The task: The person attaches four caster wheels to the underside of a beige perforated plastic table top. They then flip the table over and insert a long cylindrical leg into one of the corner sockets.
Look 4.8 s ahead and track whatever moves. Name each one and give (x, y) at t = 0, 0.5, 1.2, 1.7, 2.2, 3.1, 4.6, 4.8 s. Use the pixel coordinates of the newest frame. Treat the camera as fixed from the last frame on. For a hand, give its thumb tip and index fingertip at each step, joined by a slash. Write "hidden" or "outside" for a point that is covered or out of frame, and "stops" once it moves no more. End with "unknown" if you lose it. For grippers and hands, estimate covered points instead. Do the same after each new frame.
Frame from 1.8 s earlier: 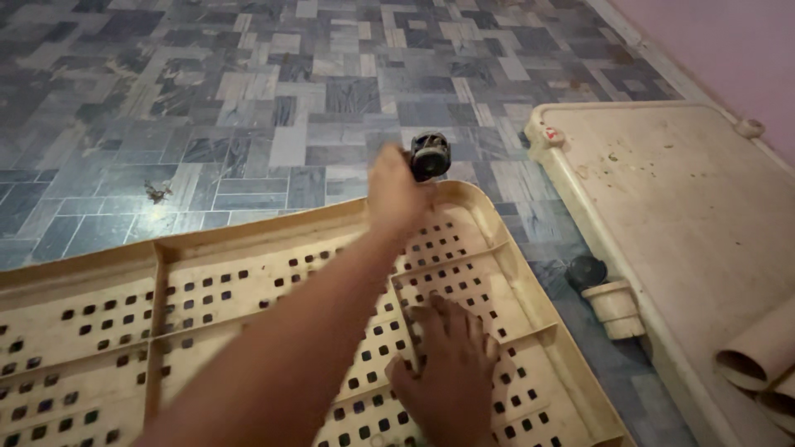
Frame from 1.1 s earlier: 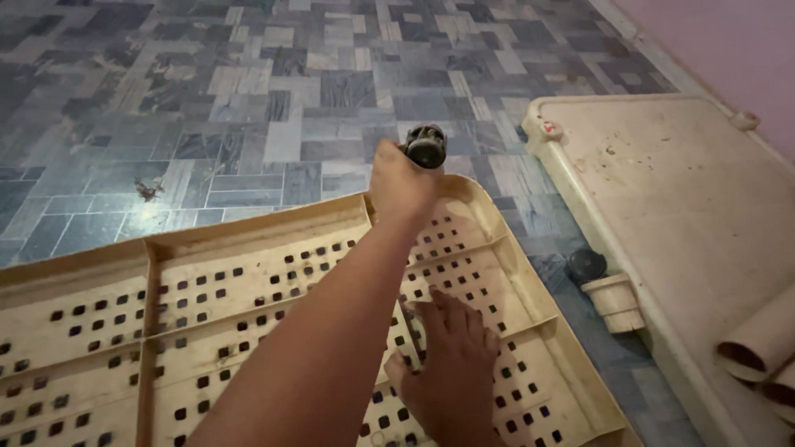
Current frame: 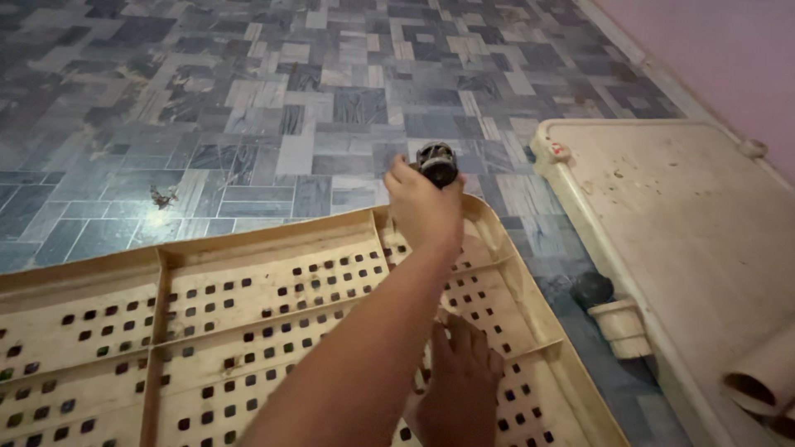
black caster wheel with beige sleeve: (436, 171) (429, 169) (428, 172) (427, 168) (423, 170) (427, 172) (393, 169) (393, 168)
left hand: (463, 179)/(399, 163) (442, 183)/(419, 164) (444, 184)/(413, 159) (439, 185)/(412, 165) (429, 201)/(418, 167) (443, 187)/(421, 162) (387, 187)/(409, 178) (392, 191)/(413, 177)
right hand: (405, 390)/(430, 320) (399, 381)/(419, 314) (403, 385)/(419, 323) (399, 376)/(416, 314) (396, 373)/(413, 312) (401, 372)/(415, 311) (401, 366)/(417, 312) (400, 365)/(416, 311)

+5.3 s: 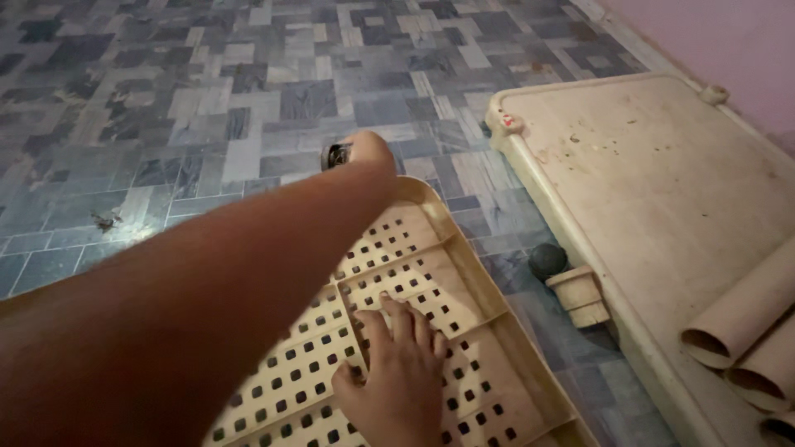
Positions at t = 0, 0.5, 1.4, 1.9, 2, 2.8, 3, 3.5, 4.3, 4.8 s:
beige perforated plastic table top: (292, 366) (292, 366) (292, 366) (292, 366) (292, 366) (292, 366) (292, 366) (292, 366) (292, 366) (185, 297)
black caster wheel with beige sleeve: (338, 159) (349, 198) (346, 170) (354, 168) (356, 169) (356, 166) (354, 167) (355, 163) (367, 153) (367, 158)
left hand: (348, 202)/(363, 168) (365, 195)/(352, 168) (361, 203)/(360, 145) (359, 196)/(358, 146) (363, 189)/(358, 146) (385, 171)/(337, 152) (376, 175)/(345, 155) (372, 180)/(348, 144) (385, 170)/(369, 151) (388, 174)/(375, 159)
right hand: (350, 369)/(364, 313) (351, 365)/(365, 308) (346, 364)/(363, 309) (346, 363)/(375, 299) (347, 363)/(374, 299) (349, 367)/(361, 308) (346, 364)/(363, 309) (346, 359)/(364, 305) (405, 251)/(435, 227) (455, 236)/(463, 254)

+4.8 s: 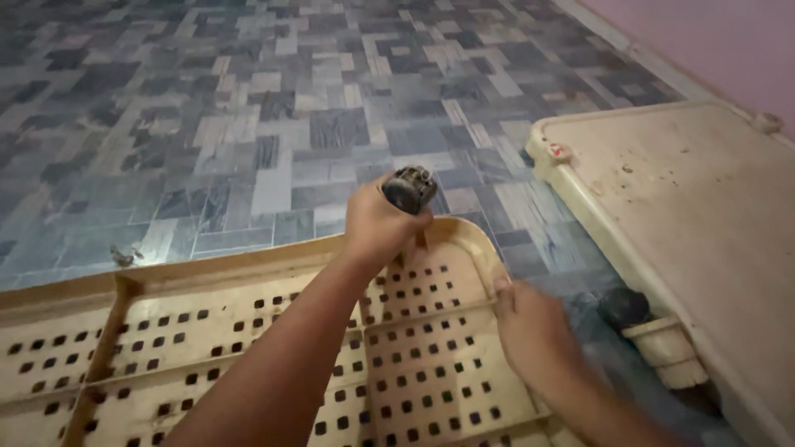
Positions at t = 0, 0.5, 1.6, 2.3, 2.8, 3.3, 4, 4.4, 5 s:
beige perforated plastic table top: (211, 372) (217, 357) (226, 387) (194, 393) (165, 384) stops
black caster wheel with beige sleeve: (407, 197) (414, 210) (429, 214) (417, 228) (412, 233) (408, 230) (400, 226) (407, 225) (406, 223)
left hand: (429, 215)/(415, 198) (434, 231)/(427, 204) (447, 221)/(419, 196) (439, 246)/(413, 190) (346, 270)/(331, 249) (348, 270)/(333, 251) (341, 274)/(328, 251) (347, 273)/(332, 251) (348, 273)/(333, 251)
right hand: (501, 284)/(508, 303) (502, 299)/(508, 312) (481, 314)/(506, 328) (481, 320)/(512, 322) (431, 222)/(449, 179) (404, 252)/(401, 212) (395, 255)/(417, 208) (394, 247)/(400, 210) (386, 239)/(397, 202)

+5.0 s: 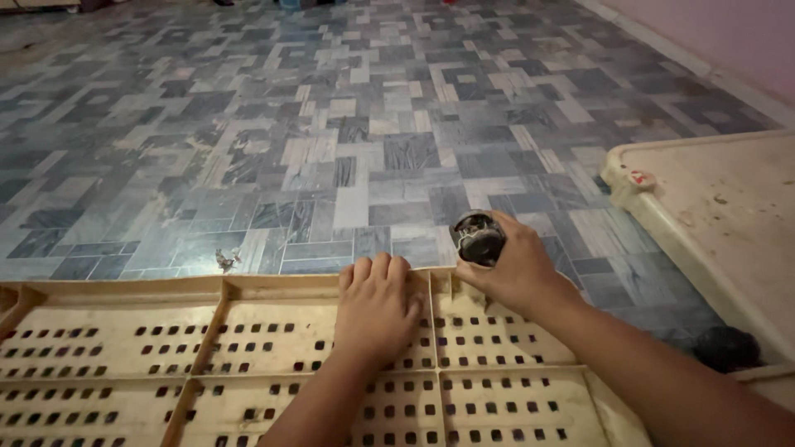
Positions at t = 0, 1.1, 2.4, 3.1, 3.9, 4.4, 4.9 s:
black caster wheel with beige sleeve: (478, 250) (490, 228) (494, 239) stops
black caster wheel with beige sleeve: (740, 360) (740, 360) (762, 402) (364, 346) outside outside outside
left hand: (415, 295)/(401, 272) (426, 264)/(406, 250) (440, 298)/(426, 249) (382, 309)/(382, 273) (16, 328)/outside outside outside
right hand: (455, 264)/(466, 228) (473, 255)/(506, 208) (651, 371)/(642, 315) (376, 284)/(408, 235) (73, 393)/(133, 317) outside/(67, 367) outside/(66, 366)

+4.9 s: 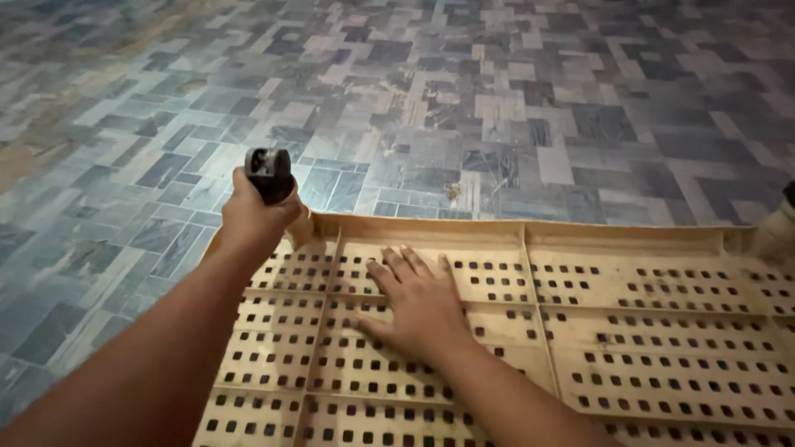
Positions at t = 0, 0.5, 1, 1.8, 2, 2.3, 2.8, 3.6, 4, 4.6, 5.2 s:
black caster wheel with beige sleeve: (273, 185) (295, 186) (290, 194) (291, 188) (290, 191) (290, 190) (283, 181) (288, 180) (287, 186) (290, 187) (284, 180)
left hand: (301, 203)/(260, 180) (304, 200)/(271, 174) (306, 210)/(281, 180) (312, 204)/(295, 183) (309, 211)/(301, 183) (310, 212)/(296, 182) (317, 183)/(288, 182) (315, 192)/(289, 175) (308, 204)/(276, 190) (309, 210)/(290, 185) (315, 182)/(276, 183)

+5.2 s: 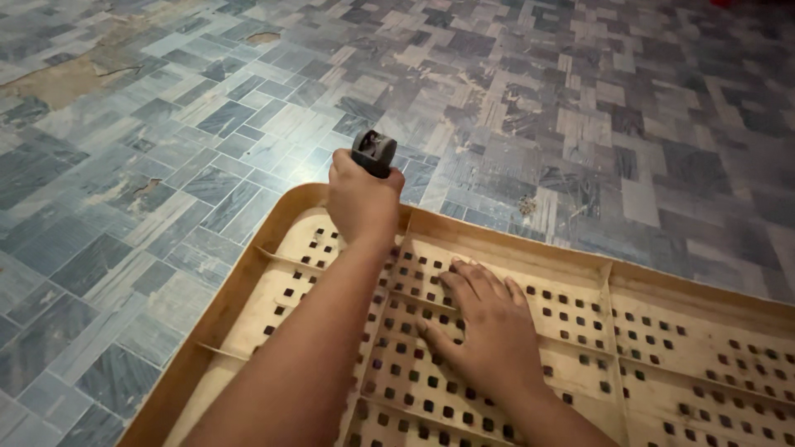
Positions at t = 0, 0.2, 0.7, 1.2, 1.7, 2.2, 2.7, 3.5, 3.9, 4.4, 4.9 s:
black caster wheel with beige sleeve: (373, 161) (371, 166) (373, 166) (370, 167) (371, 167) (370, 167) (371, 169) (363, 191) stops
left hand: (398, 170)/(357, 162) (392, 178)/(359, 167) (391, 182)/(370, 163) (399, 175)/(366, 167) (392, 179)/(373, 164) (392, 183)/(380, 164) (396, 184)/(367, 153) (565, 373)/(536, 290) outside/(638, 402) outside outside
right hand: (423, 324)/(445, 275) (421, 323)/(447, 277) (425, 323)/(444, 275) (422, 325)/(445, 276) (424, 326)/(445, 276) (425, 326)/(447, 278) (427, 330)/(448, 276) outside/(622, 397) outside outside outside

